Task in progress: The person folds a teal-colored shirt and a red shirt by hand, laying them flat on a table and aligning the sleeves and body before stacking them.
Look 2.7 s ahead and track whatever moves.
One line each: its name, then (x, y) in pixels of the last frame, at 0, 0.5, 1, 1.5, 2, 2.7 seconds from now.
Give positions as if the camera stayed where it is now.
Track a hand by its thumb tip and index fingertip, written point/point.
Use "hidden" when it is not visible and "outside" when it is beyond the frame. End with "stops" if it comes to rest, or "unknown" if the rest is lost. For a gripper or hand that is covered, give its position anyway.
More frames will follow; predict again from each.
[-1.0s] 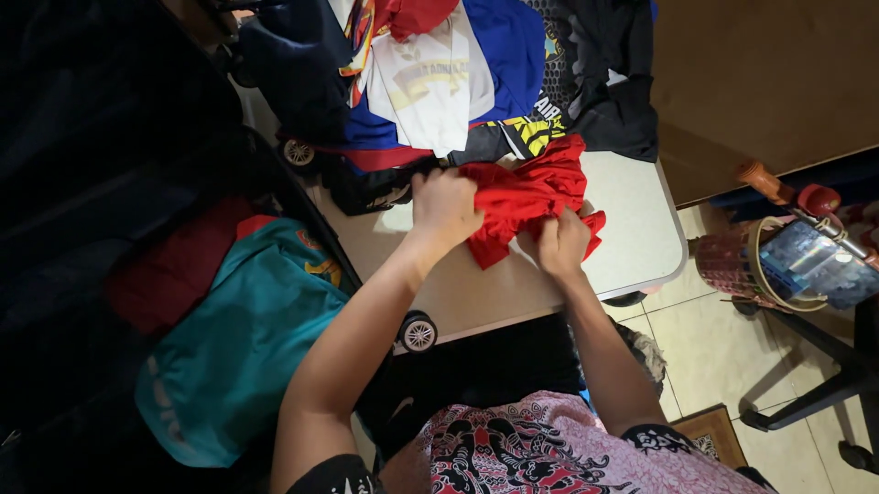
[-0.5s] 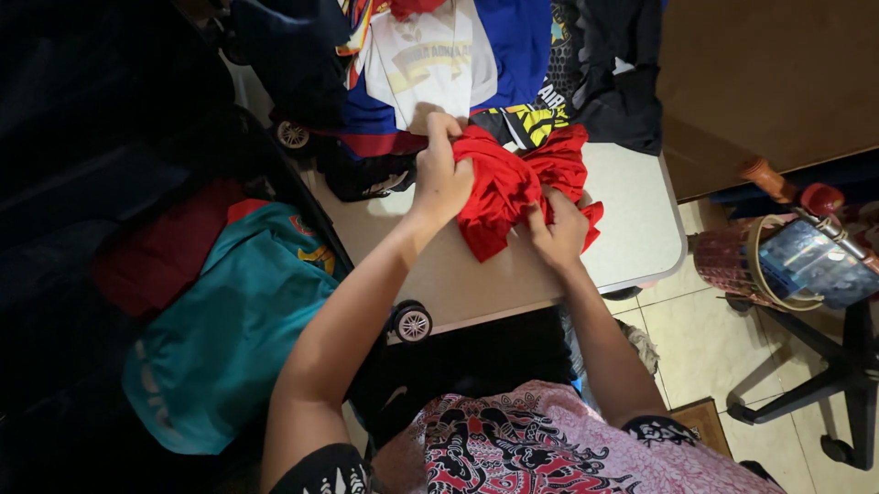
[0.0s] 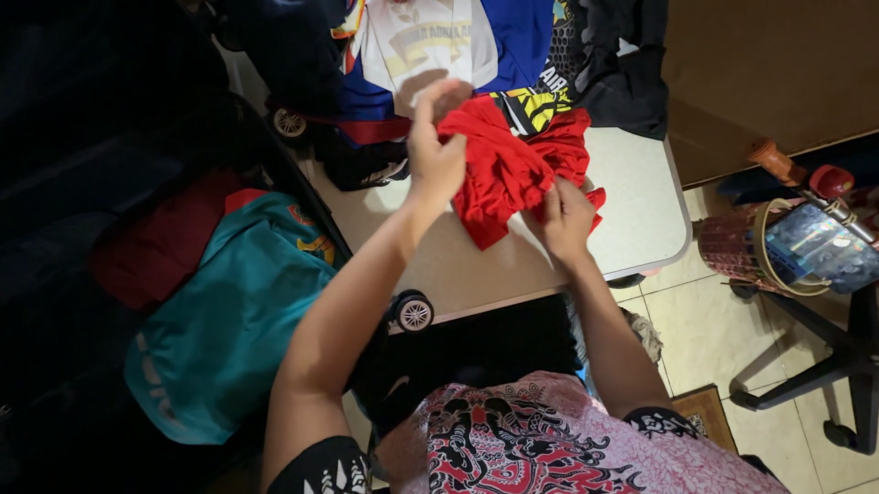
red shirt: (515, 167) (564, 177) (534, 180) (571, 192) (598, 200) (545, 180)
left hand: (460, 127)/(457, 89) (473, 124)/(478, 105) (479, 119)/(480, 116) (496, 157)/(503, 142) (512, 163)/(497, 159) (504, 169)/(503, 160)
right hand: (547, 185)/(546, 180) (717, 209)/(690, 195) (579, 236)/(645, 186) (709, 199)/(703, 205) (781, 194)/(749, 208) (567, 199)/(566, 195)

